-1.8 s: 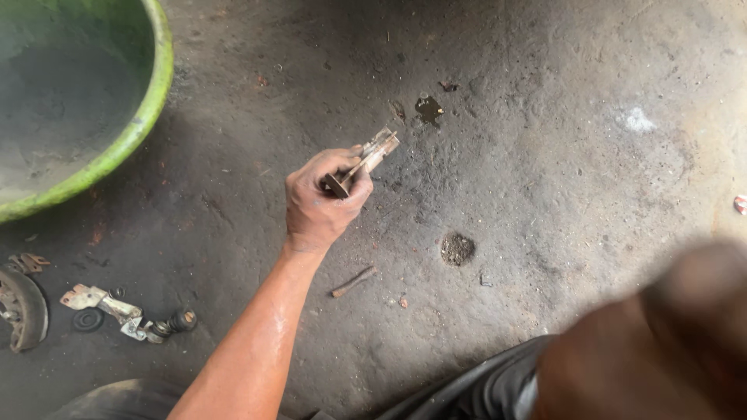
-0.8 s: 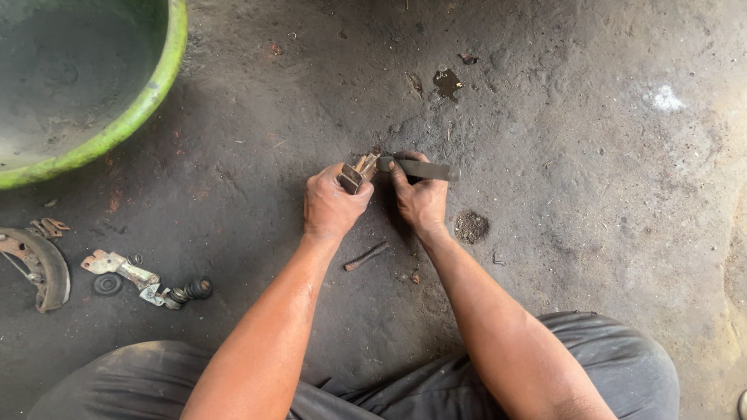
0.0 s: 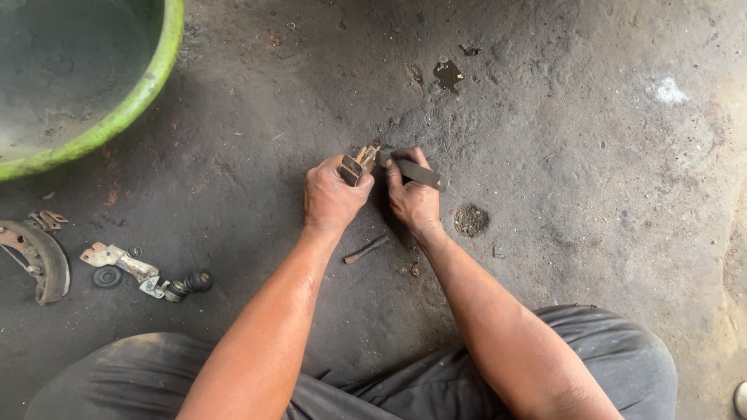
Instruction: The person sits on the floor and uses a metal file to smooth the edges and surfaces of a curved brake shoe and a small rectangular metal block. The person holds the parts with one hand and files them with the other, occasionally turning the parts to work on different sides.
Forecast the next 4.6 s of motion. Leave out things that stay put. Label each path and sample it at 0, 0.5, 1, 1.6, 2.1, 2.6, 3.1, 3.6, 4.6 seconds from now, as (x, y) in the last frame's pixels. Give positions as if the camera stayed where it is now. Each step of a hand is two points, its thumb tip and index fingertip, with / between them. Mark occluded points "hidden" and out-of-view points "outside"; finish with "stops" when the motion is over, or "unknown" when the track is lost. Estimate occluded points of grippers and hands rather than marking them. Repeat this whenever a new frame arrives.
curved metal brake shoe: (357, 166) (355, 166) (359, 163) (359, 162) (357, 163) (359, 163) (357, 160) (361, 149) (346, 159)
flat metal file blade: (414, 171) (409, 170) (425, 164) (417, 164) (419, 162) (419, 160) (415, 158) (426, 120) (451, 200)
left hand: (366, 172)/(352, 176) (367, 171)/(353, 170) (367, 170)/(355, 171) (368, 169)/(354, 171) (366, 170)/(354, 170) (366, 164)/(355, 168) (367, 166)/(356, 167) (350, 177)/(338, 153) (353, 168)/(340, 157)
right hand: (389, 159)/(394, 157) (390, 159)/(394, 157) (391, 155)/(403, 148) (391, 154)/(393, 145) (392, 154)/(394, 146) (392, 152)/(395, 143) (390, 152)/(394, 145) (420, 141)/(429, 112) (371, 224)/(355, 210)

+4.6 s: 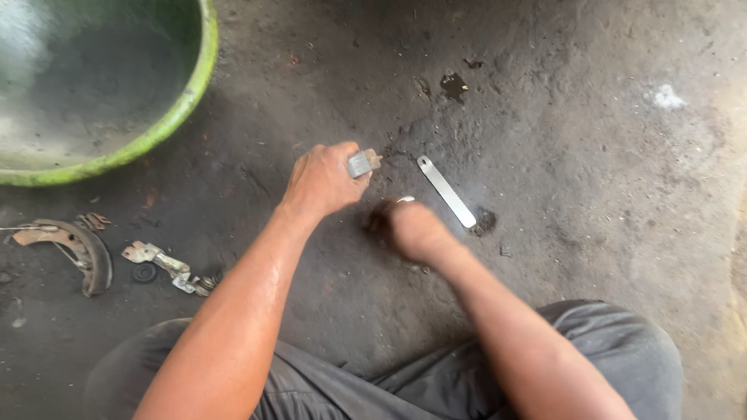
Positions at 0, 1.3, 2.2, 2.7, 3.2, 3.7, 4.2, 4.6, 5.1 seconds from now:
curved metal brake shoe: (361, 163) (372, 170) (354, 167) (352, 148) (366, 153) (385, 164) (340, 123) (363, 154) (380, 183)
flat metal file blade: (447, 192) (447, 192) (447, 192) (447, 192) (447, 192) (447, 192) (447, 192) (437, 174) (409, 174)
dark rolled sandpaper strip: hidden (413, 146) (403, 218) (400, 188) (396, 150) (406, 131) (376, 217) (337, 263) (337, 263)
left hand: (367, 171)/(355, 162) (380, 175)/(368, 174) (355, 180)/(347, 164) (370, 150)/(357, 134) (382, 155)/(378, 140) (386, 169)/(381, 162) (359, 123)/(355, 106) (371, 159)/(365, 145) (368, 197)/(371, 189)
right hand: (384, 225)/(368, 212) (415, 150)/(414, 149) (503, 103)/(516, 87) (400, 208)/(409, 191) (388, 156)/(389, 144) (400, 144)/(403, 140) (369, 213)/(378, 205) (438, 186)/(452, 172) (408, 178)/(409, 160)

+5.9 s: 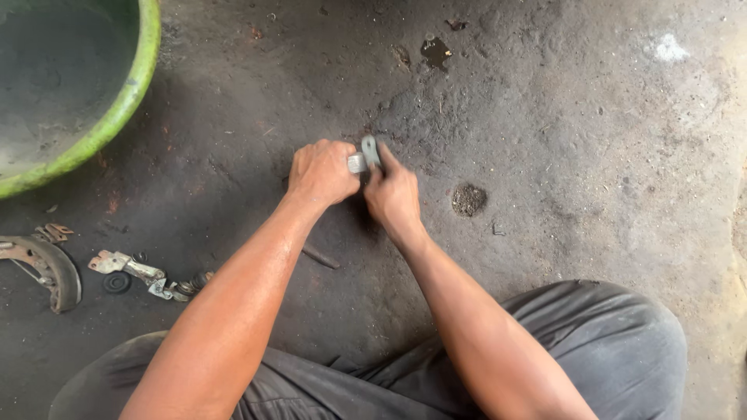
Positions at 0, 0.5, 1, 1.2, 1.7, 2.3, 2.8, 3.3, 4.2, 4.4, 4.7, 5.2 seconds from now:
flat metal file blade: (372, 157) (377, 159) (375, 162) (376, 164) (376, 164) (375, 156) (374, 158) (378, 159) (378, 151) (378, 162) (380, 169) (389, 174)
right hand: (380, 171)/(383, 144) (381, 167)/(386, 140) (378, 166)/(383, 139) (382, 168)/(388, 142) (379, 170)/(384, 142) (380, 168)/(385, 139) (380, 168)/(384, 139) (379, 157)/(383, 128) (379, 171)/(383, 145) (378, 168)/(385, 144) (380, 178)/(387, 152) (388, 169)/(390, 159)

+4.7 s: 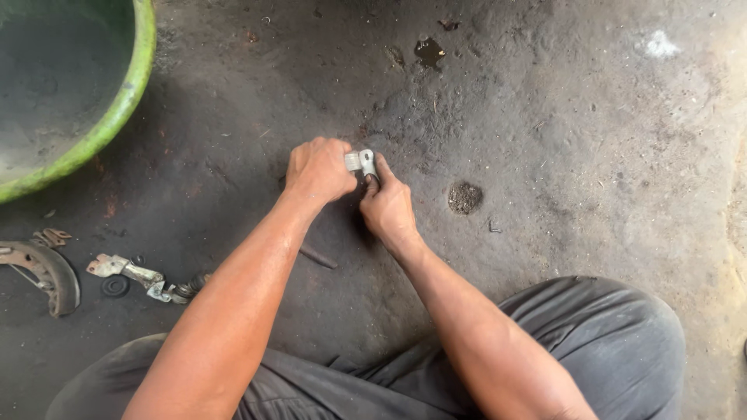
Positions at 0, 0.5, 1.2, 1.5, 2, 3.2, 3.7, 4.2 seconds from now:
right hand: (373, 177)/(379, 152) (380, 168)/(382, 159) (377, 173)/(384, 166) (378, 169)/(385, 165) (381, 158)/(388, 155) (372, 163)/(379, 162) stops

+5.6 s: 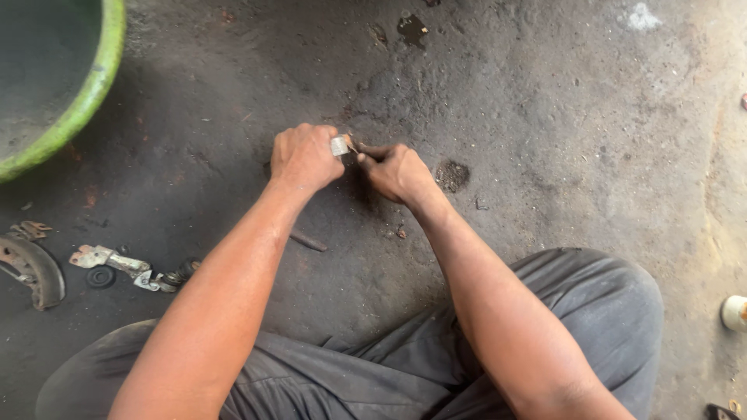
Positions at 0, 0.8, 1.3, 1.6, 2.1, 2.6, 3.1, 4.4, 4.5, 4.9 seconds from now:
curved metal brake shoe: (340, 146) (339, 147) (339, 148) (338, 148) (337, 146) (342, 143) (361, 122) (372, 120) (350, 99) (374, 116)
flat metal file blade: (355, 149) (362, 142) (357, 142) (347, 133) (349, 141) (392, 161) stops
dark rolled sandpaper strip: (306, 239) (306, 239) (306, 239) (306, 239) (306, 239) (337, 182) (378, 108) (387, 74) (373, 94) (388, 67)
left hand: (333, 158)/(330, 149) (331, 158)/(329, 152) (334, 156)/(331, 149) (334, 160)/(333, 151) (336, 155)/(330, 147) (333, 155)/(333, 143) (371, 134)/(368, 123) (364, 122)/(358, 119) (363, 104)/(355, 99) (358, 122)/(352, 119)
right hand: (360, 159)/(361, 151) (360, 152)/(365, 153) (359, 154)/(362, 151) (355, 147)/(357, 140) (354, 152)/(357, 140) (304, 248)/(306, 220) (390, 111)/(394, 108) (390, 92)/(391, 85) (382, 101)/(383, 89) (391, 91)/(389, 84)

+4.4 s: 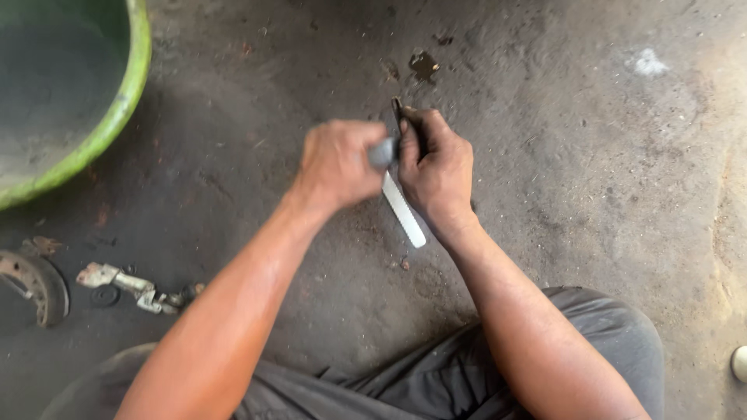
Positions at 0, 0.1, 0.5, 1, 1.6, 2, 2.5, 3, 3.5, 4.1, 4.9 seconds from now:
curved metal brake shoe: (382, 153) (361, 132) (383, 149) (352, 120) (378, 134) (381, 165) (384, 157) (373, 153) (375, 147) (355, 123) (378, 139)
dark rolled sandpaper strip: (398, 113) (383, 132) (400, 106) (378, 136) (399, 119) (400, 111) (396, 107) (385, 110) (402, 107) (388, 119) (399, 109)
left hand: (374, 155)/(368, 152) (374, 138)/(366, 133) (368, 154)/(362, 151) (348, 128)/(341, 123) (382, 139)/(374, 140) (369, 177)/(375, 172) (371, 161)/(373, 157) (365, 166)/(376, 152) (371, 150)/(375, 144) (358, 132)/(357, 117) (373, 149)/(371, 143)
right hand: (400, 128)/(402, 122) (392, 137)/(394, 125) (402, 127)/(400, 121) (389, 138)/(389, 132) (398, 129)/(396, 110) (413, 116)/(408, 107) (402, 122)/(397, 103) (397, 132)/(393, 115) (407, 111)/(401, 94) (392, 125)/(389, 110) (403, 120)/(404, 119)

